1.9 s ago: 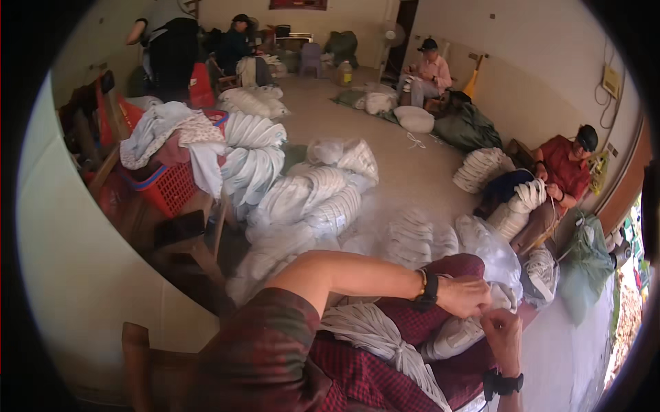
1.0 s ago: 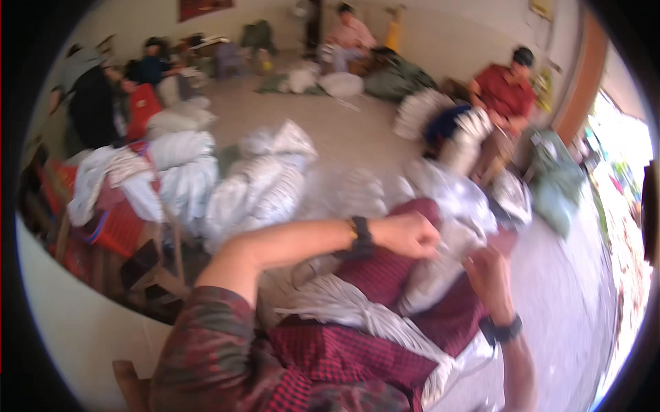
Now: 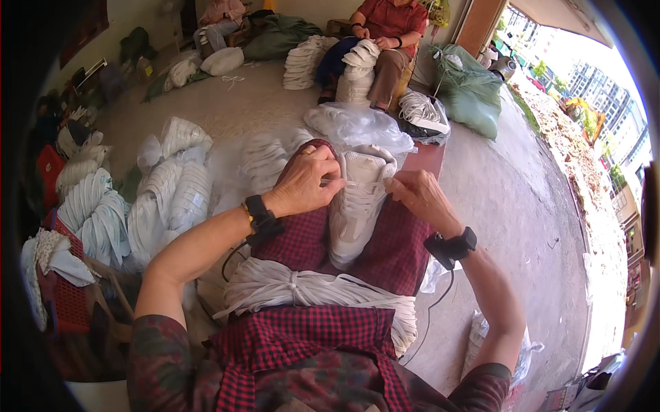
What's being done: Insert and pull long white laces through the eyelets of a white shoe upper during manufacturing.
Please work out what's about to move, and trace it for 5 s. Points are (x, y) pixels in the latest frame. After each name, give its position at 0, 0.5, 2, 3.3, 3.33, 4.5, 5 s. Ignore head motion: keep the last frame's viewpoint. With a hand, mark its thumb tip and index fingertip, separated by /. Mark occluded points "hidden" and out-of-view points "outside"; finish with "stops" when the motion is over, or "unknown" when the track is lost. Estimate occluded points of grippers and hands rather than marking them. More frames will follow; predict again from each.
long white shoelace: (363, 186) (355, 188) (370, 198) (359, 190) (357, 190) (360, 186) (365, 196)
white shoe upper: (357, 206) (356, 208) (357, 205) (357, 205) (357, 205) (353, 205) (373, 213)
left hand: (339, 181)/(328, 178) (334, 183)/(327, 179) (88, 135)/(90, 122) (328, 181)/(330, 176) (328, 182)/(330, 177) (342, 182)/(347, 170) (369, 176)/(371, 168)
right hand: (390, 181)/(397, 188) (396, 192)/(398, 193) (588, 228)/(588, 222) (387, 194)/(391, 190) (387, 193)/(391, 189) (388, 189)/(387, 177) (406, 188)/(394, 177)

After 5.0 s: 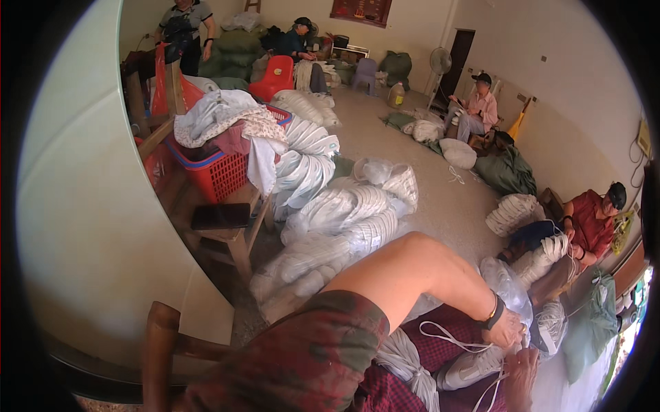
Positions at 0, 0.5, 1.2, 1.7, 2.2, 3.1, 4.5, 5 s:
long white shoelace: (480, 350) (479, 358) (489, 357) (507, 355) (505, 351) (488, 341) (493, 347) (491, 340)
left hand: (493, 338)/(498, 334) (490, 341)/(499, 333) (507, 338)/(507, 338) (586, 296)/(579, 305) (596, 261)/(589, 277) (454, 267)/(449, 260) (492, 321)/(489, 315) (475, 282)/(466, 277)
right hand: (508, 365)/(509, 353) (510, 357)/(503, 358) (531, 341)/(525, 345) (610, 266)/(595, 266) (546, 315)/(532, 319) (520, 392)/(518, 391) (506, 369)/(513, 364) (500, 363)/(506, 358)

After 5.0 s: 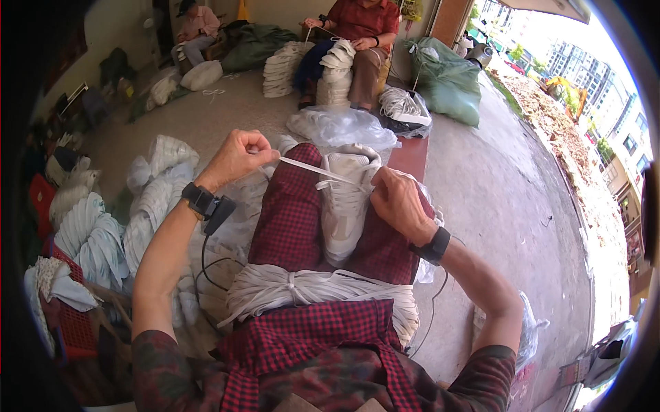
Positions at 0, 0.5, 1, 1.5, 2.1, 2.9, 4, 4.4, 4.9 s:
left hand: (274, 155)/(263, 159) (282, 160)/(276, 154) (328, 191)/(323, 186) (327, 185)/(312, 189) (324, 188)/(320, 182) (330, 183)/(328, 176) (337, 185)/(321, 179) (322, 181)/(312, 174) (323, 185)/(313, 186)
right hand: (380, 188)/(380, 180) (381, 177)/(374, 164) (363, 174)/(363, 165) (368, 174)/(372, 172) (371, 187)/(369, 180) (355, 191)/(355, 184) (400, 157)/(406, 166) (405, 165)/(413, 174) (392, 177)/(392, 175)

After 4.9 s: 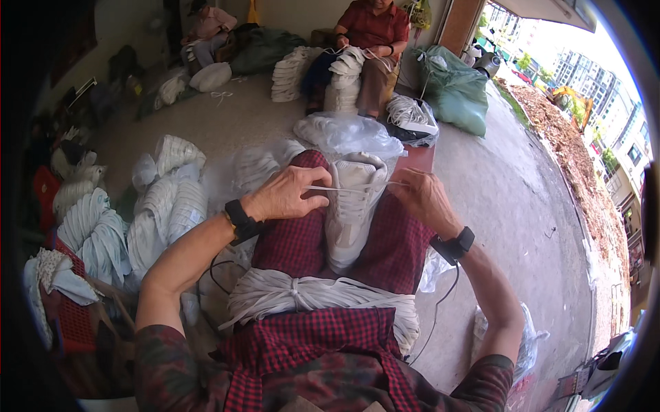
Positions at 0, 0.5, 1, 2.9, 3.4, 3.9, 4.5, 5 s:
long white shoelace: (356, 190) (355, 188) (354, 188) (349, 198) (351, 197) (353, 203) (351, 199) (350, 198)
left hand: (327, 192)/(317, 192) (310, 188)/(319, 173) (302, 184)/(306, 179) (322, 183)/(317, 183) (325, 186)/(320, 187) (323, 185)/(333, 172) (321, 182)/(330, 180) (328, 183)/(322, 179)
right hand: (396, 186)/(396, 184) (410, 193)/(406, 186) (410, 195)/(411, 191) (380, 188)/(384, 186) (377, 191)/(386, 185) (382, 188)/(378, 172) (382, 195)/(377, 188) (377, 199)/(365, 190)

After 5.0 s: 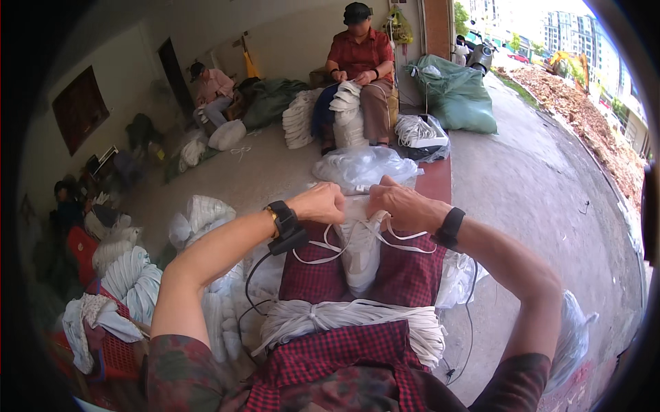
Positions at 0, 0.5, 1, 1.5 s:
left hand: (339, 217)/(334, 215) (368, 195)/(367, 200) (364, 207)/(368, 201) (329, 174)/(332, 178)
right hand: (386, 222)/(372, 216) (386, 223)/(370, 217) (379, 223)/(379, 207) (387, 206)/(381, 199)

